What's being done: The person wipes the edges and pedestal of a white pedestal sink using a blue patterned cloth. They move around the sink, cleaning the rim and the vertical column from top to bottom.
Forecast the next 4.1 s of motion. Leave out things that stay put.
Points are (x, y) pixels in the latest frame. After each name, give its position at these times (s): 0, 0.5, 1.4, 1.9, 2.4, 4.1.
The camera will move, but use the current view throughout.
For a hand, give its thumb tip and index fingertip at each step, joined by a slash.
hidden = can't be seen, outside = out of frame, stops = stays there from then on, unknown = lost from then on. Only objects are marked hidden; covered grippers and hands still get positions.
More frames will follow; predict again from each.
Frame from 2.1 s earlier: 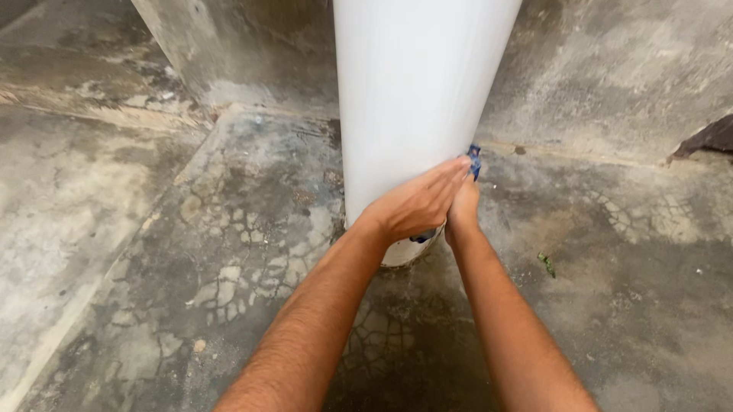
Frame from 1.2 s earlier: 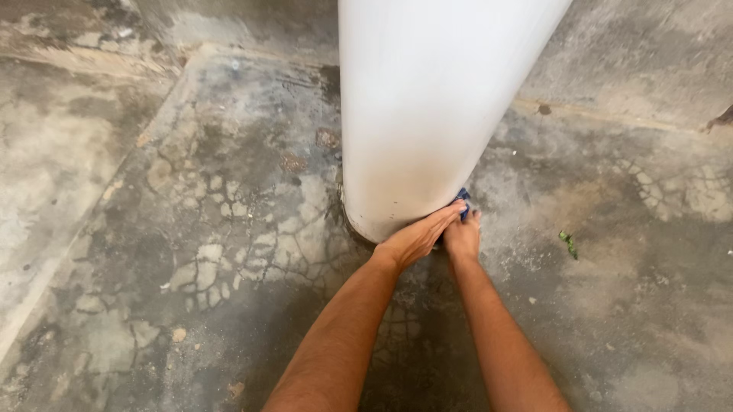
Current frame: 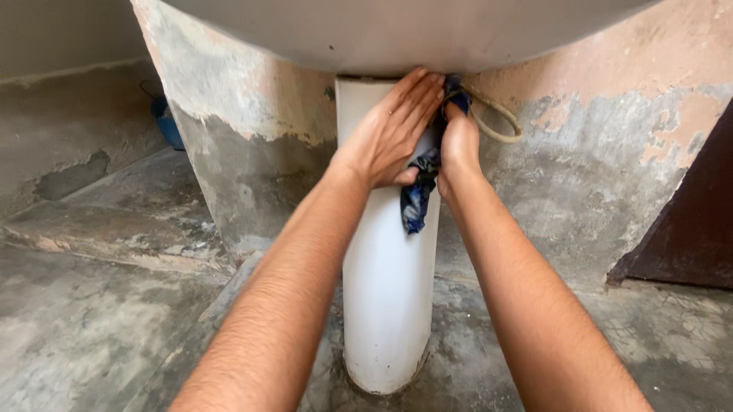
blue patterned cloth: (431, 160) (434, 165) (451, 265) (449, 307) (444, 322) (441, 183)
left hand: (416, 180)/(440, 94) (425, 176)/(442, 102) (424, 298)/(445, 265) (411, 337)/(440, 312) (408, 354)/(433, 330) (411, 155)/(415, 137)
right hand: (450, 102)/(432, 103) (457, 115)/(436, 108) (452, 267)/(434, 261) (450, 313)/(431, 307) (440, 330)/(426, 325) (440, 184)/(441, 159)

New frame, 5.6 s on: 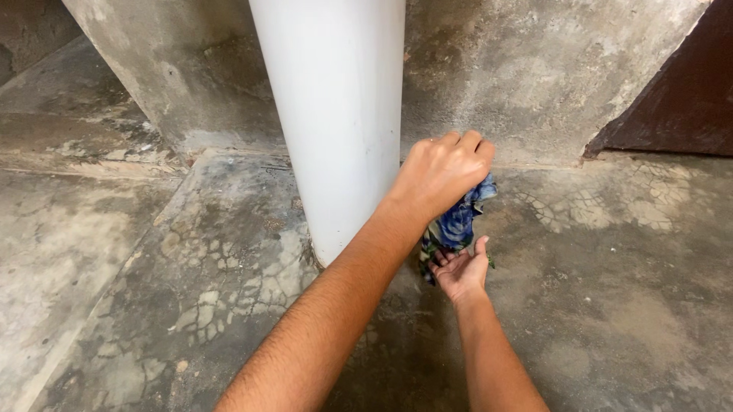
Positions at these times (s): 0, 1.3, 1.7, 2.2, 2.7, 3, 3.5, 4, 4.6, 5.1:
blue patterned cloth: (457, 221) (423, 201) (421, 216) (451, 221) (439, 218) (436, 229) (458, 224) (462, 221) (428, 224) (439, 230)
left hand: (468, 156)/(471, 155) (367, 211)/(411, 223) (398, 196)/(391, 179) (486, 230)/(441, 204) (380, 222)/(412, 239) (383, 206)/(400, 200) (506, 245)/(483, 230) (447, 210)/(435, 212) (426, 218)/(418, 217) (415, 208)/(405, 198)
right hand: (485, 238)/(452, 240) (442, 188)/(431, 187) (443, 210)/(436, 207) (503, 228)/(452, 214) (509, 209)/(455, 191) (502, 216)/(451, 205) (507, 232)/(450, 211) (495, 207)/(461, 189) (502, 195)/(478, 188) (450, 217)/(442, 213)

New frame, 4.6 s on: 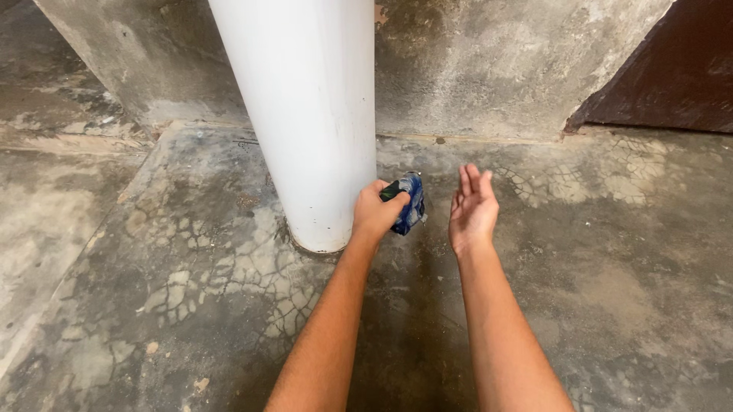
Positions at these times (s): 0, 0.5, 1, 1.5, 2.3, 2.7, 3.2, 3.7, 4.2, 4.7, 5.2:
blue patterned cloth: (408, 203) (419, 209) (414, 204) (412, 181) (368, 79) outside outside (390, 142) (388, 222) (385, 193) outside
left hand: (405, 196)/(397, 195) (394, 186)/(384, 175) (403, 197)/(405, 195) (390, 177)/(380, 155) (371, 111)/(376, 86) outside outside (368, 134)/(379, 88) (370, 172)/(375, 134) (349, 182)/(372, 146) (333, 168)/(355, 116)
right hand: (484, 172)/(461, 165) (430, 195)/(423, 191) (425, 191)/(417, 187) (423, 176)/(419, 171) (366, 105)/(377, 80) outside outside (391, 142)/(396, 127) (384, 225)/(382, 214) (391, 183)/(387, 168) outside

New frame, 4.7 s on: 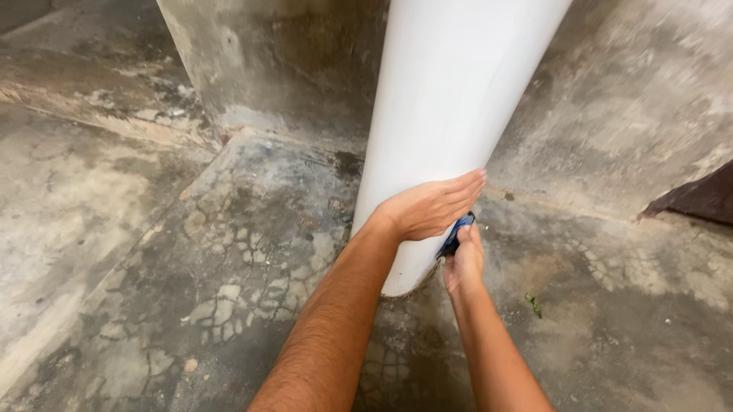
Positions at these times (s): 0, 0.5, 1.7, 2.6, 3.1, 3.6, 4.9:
blue patterned cloth: (456, 235) outside (454, 241) (471, 194) outside outside (450, 243)
left hand: (444, 222)/(476, 191) (439, 207)/(478, 161) (463, 190)/(493, 146) (461, 189)/(510, 152) (555, 2)/outside (539, 37)/outside (422, 286)/(439, 263)
right hand: (465, 226)/(462, 210) outside (457, 238)/(457, 225) (489, 168)/(487, 153) outside outside (446, 261)/(445, 247)

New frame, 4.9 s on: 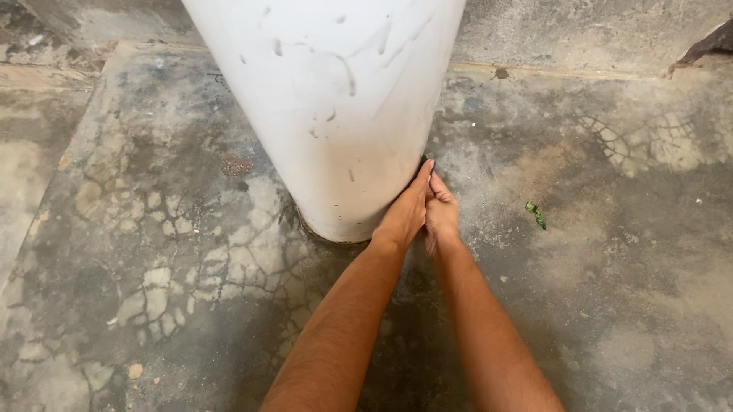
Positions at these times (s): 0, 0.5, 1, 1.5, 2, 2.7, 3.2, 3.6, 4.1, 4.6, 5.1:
blue patterned cloth: (425, 164) (414, 210) (382, 238) (428, 178) (417, 207) (399, 188) hidden hidden (383, 99) (390, 221) (387, 225)
left hand: (394, 225)/(412, 192) (380, 249)/(402, 216) (331, 271)/(364, 240) (394, 227)/(418, 192) (381, 247)/(403, 212) (327, 233)/(361, 195) unknown
right hand: (423, 187)/(422, 167) (400, 220)/(408, 200) (370, 238)/(377, 231) (421, 189)/(421, 175) (406, 214)/(411, 202) (381, 197)/(405, 175) unknown

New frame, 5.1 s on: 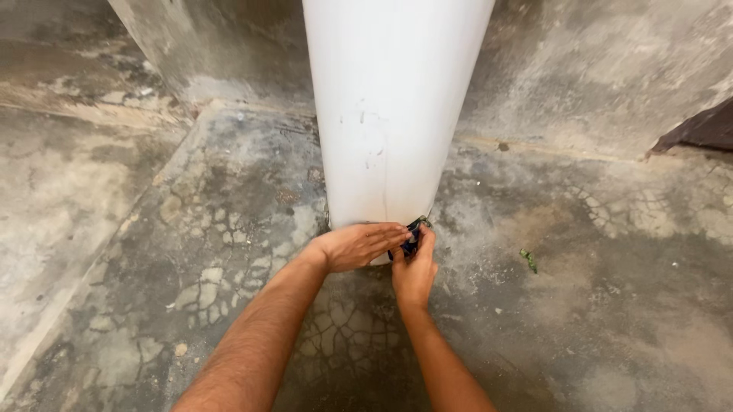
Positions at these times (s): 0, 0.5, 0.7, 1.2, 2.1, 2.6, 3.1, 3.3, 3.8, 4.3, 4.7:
blue patterned cloth: (410, 238) (432, 115) outside outside (439, 222) (435, 223) (448, 95) outside outside (400, 72) (403, 198)
left hand: (360, 260)/(398, 243) (372, 152)/(419, 110) (409, 32)/outside outside (414, 249)/(428, 219) (411, 247)/(424, 217) (395, 144)/(427, 79) (357, 84)/outside outside (380, 173)/(389, 68) (351, 258)/(382, 225)
right hand: (398, 245)/(420, 226) (410, 132)/(446, 87) (438, 17)/outside outside (429, 231)/(434, 205) (427, 230)/(434, 205) (428, 105)/(460, 59) (405, 18)/outside outside (400, 116)/(405, 36) (411, 233)/(388, 208)

